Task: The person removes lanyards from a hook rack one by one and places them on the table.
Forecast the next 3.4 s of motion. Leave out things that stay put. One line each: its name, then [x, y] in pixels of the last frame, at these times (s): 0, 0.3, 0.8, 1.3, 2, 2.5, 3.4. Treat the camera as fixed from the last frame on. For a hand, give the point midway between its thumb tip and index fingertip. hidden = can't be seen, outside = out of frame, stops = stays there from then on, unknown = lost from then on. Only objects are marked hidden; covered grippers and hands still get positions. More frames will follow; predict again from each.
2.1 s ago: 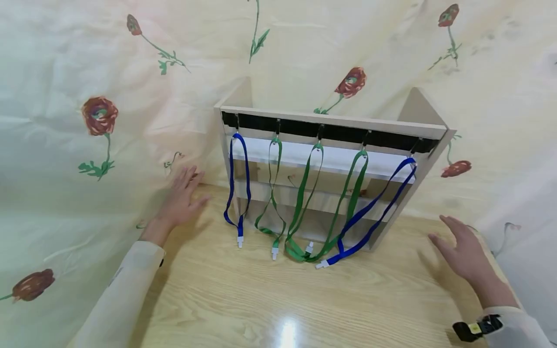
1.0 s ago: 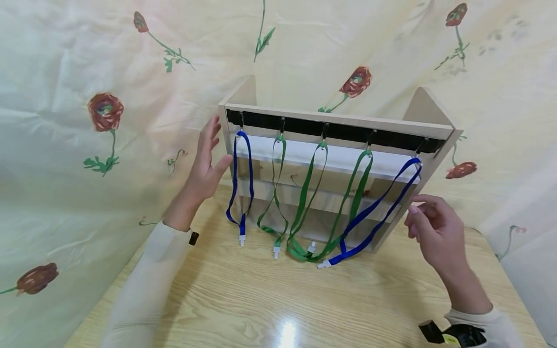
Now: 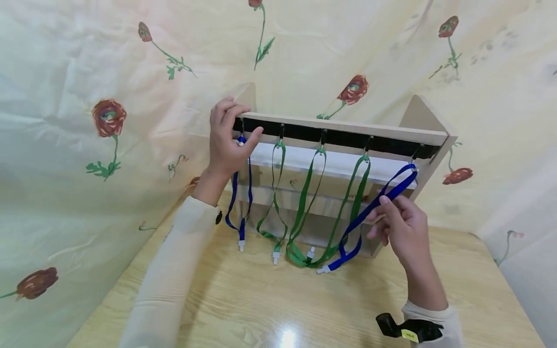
blue lanyard: [375, 211] [378, 211] [393, 208] [438, 206] [471, 204] [488, 201] [500, 181]
right hand: [388, 202] [394, 205] [411, 206] [451, 208] [484, 200] [507, 187] [514, 172]

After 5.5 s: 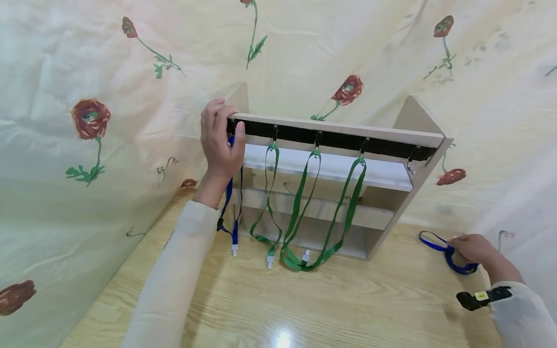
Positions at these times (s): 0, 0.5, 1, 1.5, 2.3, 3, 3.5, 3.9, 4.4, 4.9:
blue lanyard: hidden hidden [454, 245] [476, 250] stops
green lanyard: [345, 217] [345, 217] [345, 217] [345, 217] [345, 217] [345, 217] [341, 214] [338, 214] [341, 217] [346, 230]

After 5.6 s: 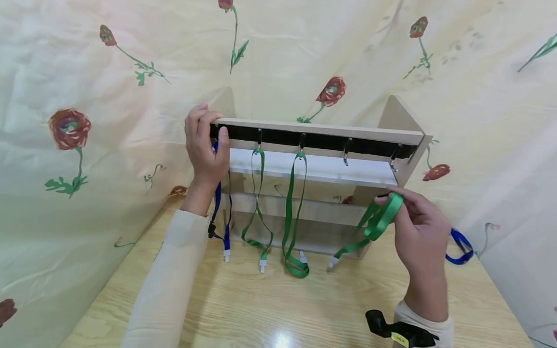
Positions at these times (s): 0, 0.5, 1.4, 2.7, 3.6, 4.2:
green lanyard: [372, 226] [395, 229] [401, 226] [415, 192] [406, 203] [395, 222]
right hand: [399, 192] [428, 194] [438, 191] [441, 163] [438, 178] [427, 198]

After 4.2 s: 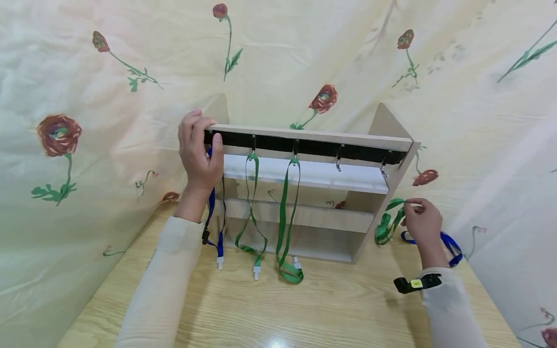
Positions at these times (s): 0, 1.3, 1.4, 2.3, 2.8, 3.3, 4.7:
green lanyard: [387, 225] [386, 238] stops
right hand: [417, 202] [403, 232] [403, 229] [417, 199] [389, 206] [335, 219] [292, 207]

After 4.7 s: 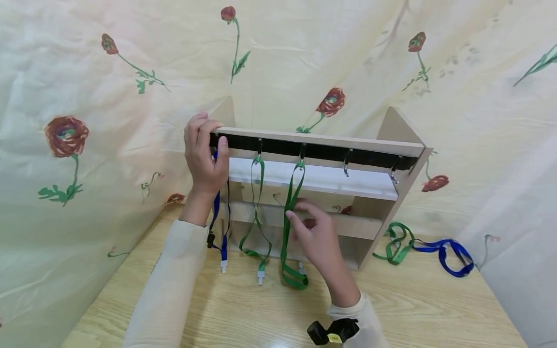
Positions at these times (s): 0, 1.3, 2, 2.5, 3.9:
green lanyard: [289, 222] [295, 215] [314, 236] [320, 234] [422, 236]
right hand: [298, 212] [308, 210] [332, 212] [339, 210] [458, 210]

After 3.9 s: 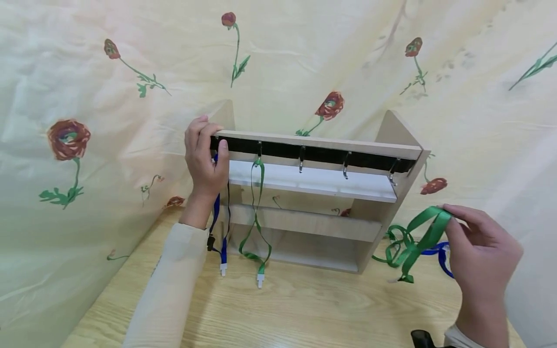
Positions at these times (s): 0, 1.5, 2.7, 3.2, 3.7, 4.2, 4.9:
green lanyard: [420, 238] [433, 262] [423, 273] [430, 273] stops
right hand: [456, 212] [464, 233] [438, 267] [448, 255] [458, 246] [444, 232] [404, 227]

